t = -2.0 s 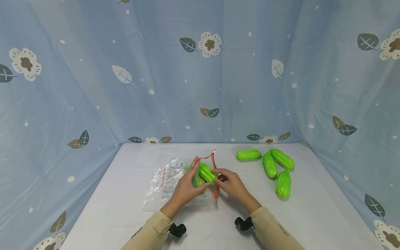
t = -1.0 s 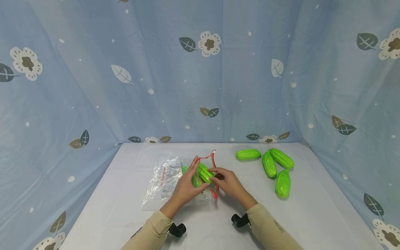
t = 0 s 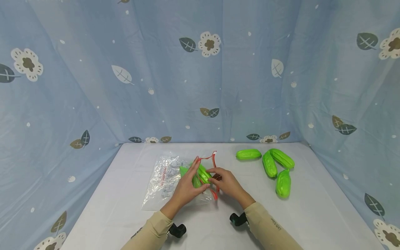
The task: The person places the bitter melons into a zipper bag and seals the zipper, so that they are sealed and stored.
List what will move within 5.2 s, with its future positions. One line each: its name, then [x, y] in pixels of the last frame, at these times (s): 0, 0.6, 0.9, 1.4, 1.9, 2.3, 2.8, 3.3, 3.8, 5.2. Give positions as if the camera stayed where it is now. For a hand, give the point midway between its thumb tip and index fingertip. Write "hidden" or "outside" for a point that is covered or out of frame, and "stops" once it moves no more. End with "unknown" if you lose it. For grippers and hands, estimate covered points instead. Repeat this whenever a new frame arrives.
right hand: [206, 178] [207, 179] [208, 179] [213, 179] [222, 180] [233, 180] [248, 179] [260, 178] [269, 178] [282, 186]

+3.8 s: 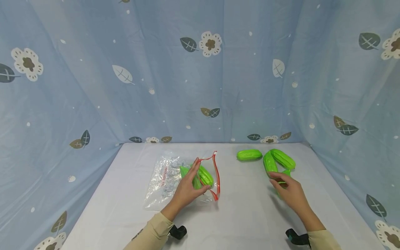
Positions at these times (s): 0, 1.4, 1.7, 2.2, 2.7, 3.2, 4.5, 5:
green bitter melon: [284, 181] [284, 184] [282, 186] [275, 188] [264, 187] [255, 184] [239, 180] [238, 180]
right hand: [270, 178] [282, 186] [280, 188] [273, 190] [262, 189] [253, 188] [238, 185] [237, 185]

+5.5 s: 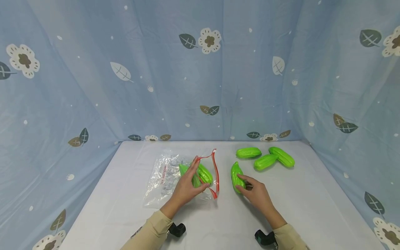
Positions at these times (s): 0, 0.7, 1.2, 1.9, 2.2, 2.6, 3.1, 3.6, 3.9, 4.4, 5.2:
green bitter melon: [238, 178] [238, 178] [235, 179] [230, 178] [227, 178] [222, 178] [219, 175] [216, 172] [215, 172] [213, 173] [209, 175]
right hand: [237, 183] [236, 183] [235, 186] [232, 186] [229, 186] [225, 187] [221, 184] [217, 180] [216, 179] [216, 180] [212, 178]

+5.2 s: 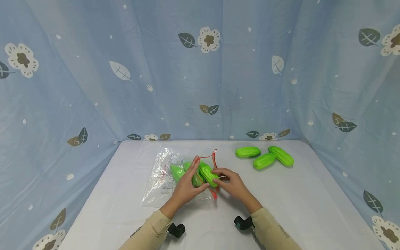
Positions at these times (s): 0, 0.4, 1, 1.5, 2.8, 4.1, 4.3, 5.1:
right hand: [212, 178] [210, 178] [207, 177] [203, 177] [206, 178] [231, 175] [235, 175] [252, 169]

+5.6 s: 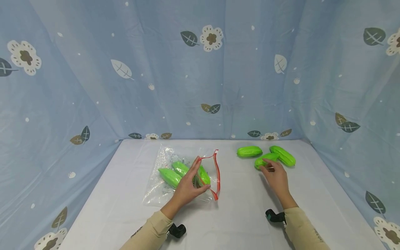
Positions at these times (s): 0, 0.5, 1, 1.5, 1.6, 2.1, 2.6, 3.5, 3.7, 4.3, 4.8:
green bitter melon: [266, 160] [266, 161] [265, 161] [264, 162] [263, 162] [258, 165] [253, 167] [241, 176] [238, 177] stops
right hand: [262, 164] [265, 162] [262, 161] [261, 164] [260, 164] [256, 168] [252, 170] [239, 182] [237, 184] stops

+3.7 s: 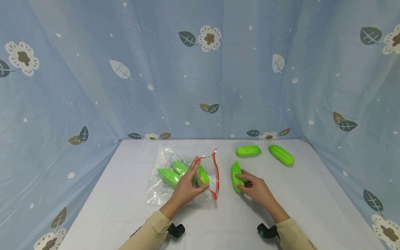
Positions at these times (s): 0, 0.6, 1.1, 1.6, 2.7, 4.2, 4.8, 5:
green bitter melon: [237, 176] [236, 178] [235, 178] [235, 178] [228, 176] [212, 172] [209, 170] [209, 170]
right hand: [235, 183] [234, 184] [233, 185] [234, 185] [228, 185] [213, 177] [209, 174] [209, 174]

